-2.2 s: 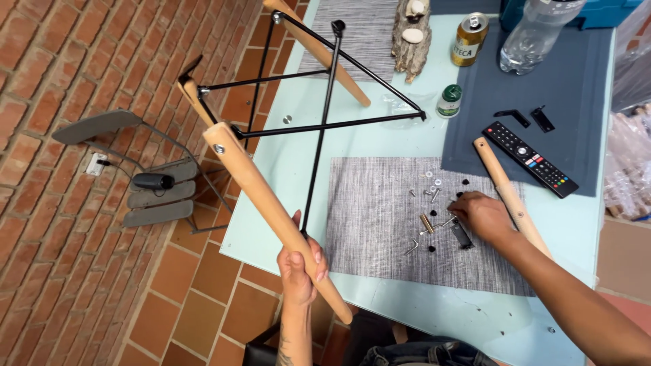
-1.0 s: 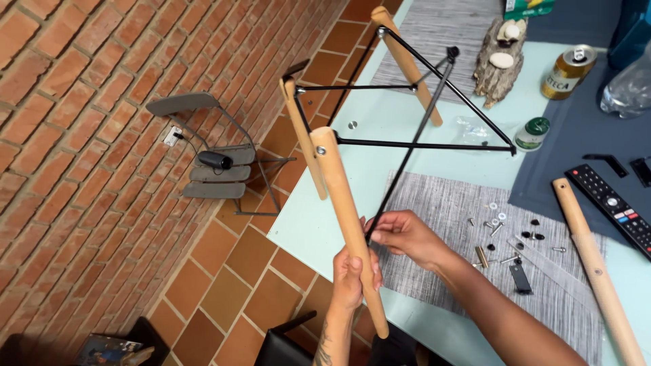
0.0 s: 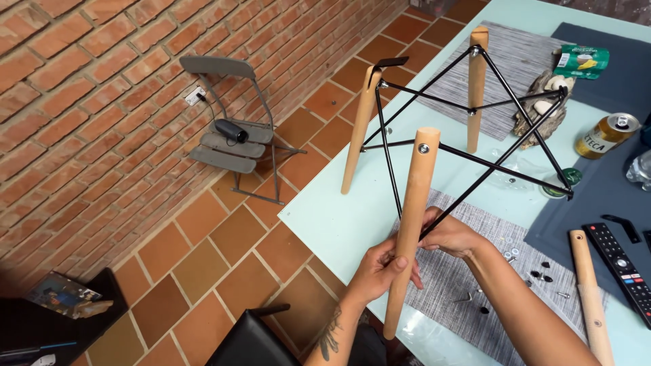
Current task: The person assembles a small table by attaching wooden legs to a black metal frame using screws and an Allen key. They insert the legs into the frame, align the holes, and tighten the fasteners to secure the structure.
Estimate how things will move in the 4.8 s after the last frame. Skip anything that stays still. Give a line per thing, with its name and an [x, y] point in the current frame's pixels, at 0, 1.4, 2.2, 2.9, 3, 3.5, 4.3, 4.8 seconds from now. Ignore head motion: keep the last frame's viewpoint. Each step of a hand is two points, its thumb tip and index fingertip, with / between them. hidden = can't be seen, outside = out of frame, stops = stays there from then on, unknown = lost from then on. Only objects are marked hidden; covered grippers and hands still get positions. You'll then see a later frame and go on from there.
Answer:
black metal frame with three wooden legs: [495, 166] [489, 159] [444, 164] [445, 167] [444, 166] [444, 166] [437, 166] [439, 163]
small metal nut: hidden hidden hidden hidden hidden hidden [426, 235] [370, 231]
left hand: [407, 259]/[419, 247] [404, 253]/[417, 249] [364, 245]/[372, 217] [363, 249]/[373, 221] [363, 248]/[372, 219] [361, 247]/[372, 219] [355, 247]/[365, 218] [354, 245]/[367, 217]
right hand: [411, 245]/[411, 243] [410, 239]/[399, 237] [377, 230]/[367, 232] [375, 232]/[362, 242] [378, 236]/[363, 236] [369, 231]/[361, 243] [430, 235]/[425, 232] [371, 232]/[372, 237]

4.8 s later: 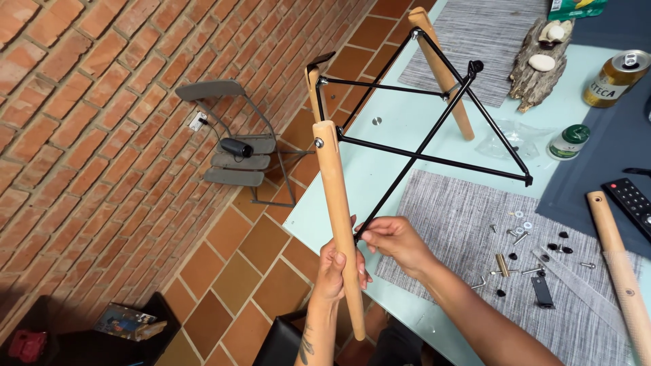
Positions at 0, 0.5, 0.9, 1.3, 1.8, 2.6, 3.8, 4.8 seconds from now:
black metal frame with three wooden legs: [417, 156] [418, 157] [400, 143] [393, 143] [396, 145] [397, 143] [402, 150] [398, 149]
small metal nut: [361, 234] [361, 237] [343, 231] [338, 232] [339, 232] [339, 233] hidden [343, 235]
left hand: [340, 255]/[357, 220] [343, 255]/[354, 219] [322, 243]/[346, 219] [315, 241]/[342, 228] [320, 246]/[343, 219] [321, 245]/[342, 216] [324, 245]/[349, 241] [322, 250]/[344, 219]
right hand: [361, 236]/[364, 240] [360, 239]/[363, 248] [345, 231]/[344, 229] [339, 233]/[338, 227] [338, 229]/[336, 224] [349, 231]/[339, 227] [348, 229]/[346, 244] [348, 231]/[343, 231]

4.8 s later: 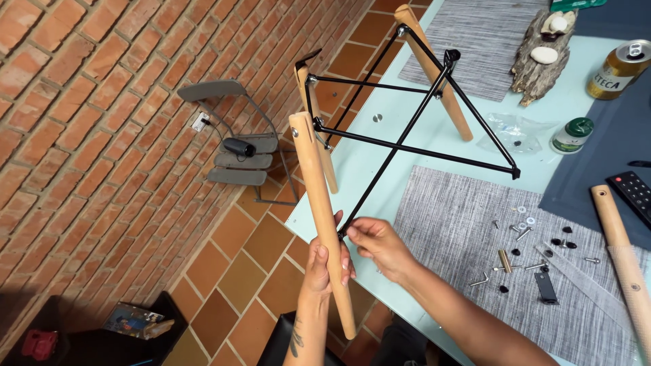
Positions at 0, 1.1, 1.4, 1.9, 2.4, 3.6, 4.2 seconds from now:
black metal frame with three wooden legs: [397, 146] [396, 147] [395, 147] [396, 145] [399, 147] [402, 148] [410, 156]
left hand: [322, 248]/[344, 217] [323, 249]/[344, 216] [321, 249]/[343, 217] [321, 244]/[347, 231] [324, 243]/[344, 242] [326, 245]/[348, 240] [334, 249]/[356, 244]
right hand: [349, 229]/[344, 229] [343, 233]/[341, 228] [341, 234]/[340, 225] [343, 232]/[340, 225] [348, 224]/[342, 236] [347, 231]/[341, 229] [353, 224]/[353, 246]

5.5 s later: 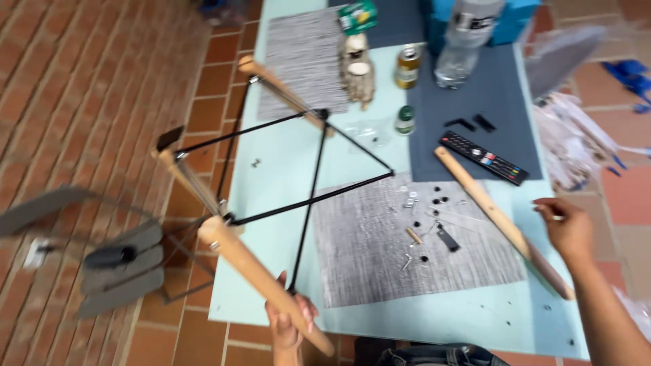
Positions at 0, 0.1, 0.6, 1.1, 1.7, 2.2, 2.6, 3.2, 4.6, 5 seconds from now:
black metal frame with three wooden legs: [310, 200] [307, 202] [317, 194] [313, 189] [320, 186] [310, 182] [308, 183] [323, 185] [331, 186] [338, 185]
loose wooden leg: [506, 224] [506, 224] [501, 210] [465, 272] [334, 324] [331, 301] [318, 304] [307, 311] outside outside
clear plastic leg sleeve: [524, 244] [524, 244] [509, 244] [464, 315] outside [494, 337] [492, 229] [511, 239] stops
left hand: [284, 319]/[283, 273] [283, 317]/[282, 274] [286, 309]/[292, 266] [283, 305]/[289, 263] [287, 303]/[301, 265] [279, 299]/[288, 258] [279, 302]/[290, 261] [288, 302]/[304, 262] [297, 304]/[307, 269] [301, 306]/[314, 267]
right hand: [538, 205]/[535, 202] [515, 209]/[510, 199] [483, 166]/[493, 166] [470, 234]/[459, 233] [352, 320]/[359, 318] [501, 344]/[488, 315] [441, 204]/[448, 182] [422, 201]/[419, 196] [390, 200]/[384, 209] [397, 189]/[387, 199]

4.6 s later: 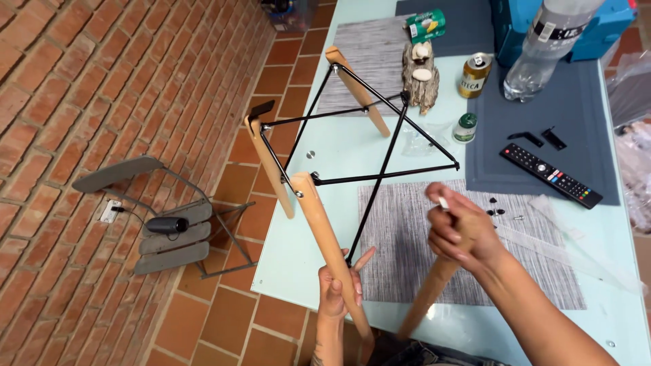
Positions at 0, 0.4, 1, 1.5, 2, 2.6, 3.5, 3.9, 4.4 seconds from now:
loose wooden leg: [434, 280] [426, 249] [394, 235] [411, 229] [414, 226] [408, 227] [519, 251] [458, 144] [437, 136]
silver bolt: [444, 203] [435, 193] [399, 198] [432, 176] [435, 169] [461, 163] [502, 152] hidden hidden
right hand: [440, 192]/[434, 200] [453, 176]/[441, 187] [414, 194]/[404, 191] [439, 177]/[426, 155] [446, 163]/[430, 163] [439, 173]/[420, 158] [519, 143]/[510, 128] [431, 99]/[428, 52] [414, 97]/[421, 47]

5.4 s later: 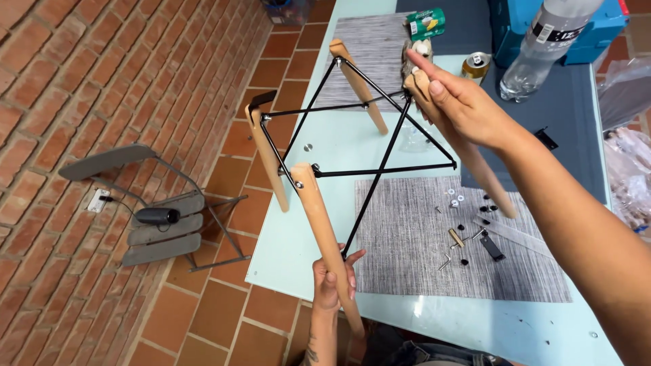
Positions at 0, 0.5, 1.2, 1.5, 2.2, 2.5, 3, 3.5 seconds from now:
black metal frame with three wooden legs: [379, 171] [385, 171] [384, 171] [383, 172] [382, 173] [382, 174] [356, 159] [353, 162]
loose wooden leg: [463, 147] [453, 150] [445, 146] [444, 147] [442, 146] [445, 149] [457, 151] [451, 141]
left hand: [330, 275]/[346, 249] [341, 269]/[352, 245] [348, 259]/[357, 251] [351, 262]/[355, 245] [359, 271]/[355, 247] [329, 280]/[318, 282] [442, 88]/[397, 93] [436, 89]/[425, 102]
right hand: [431, 87]/[414, 52] [433, 92]/[416, 58] [429, 95]/[411, 69] [429, 98]/[411, 72] [427, 99]/[407, 72] [427, 101]/[409, 74] [430, 102]/[406, 81] [423, 118]/[413, 70]

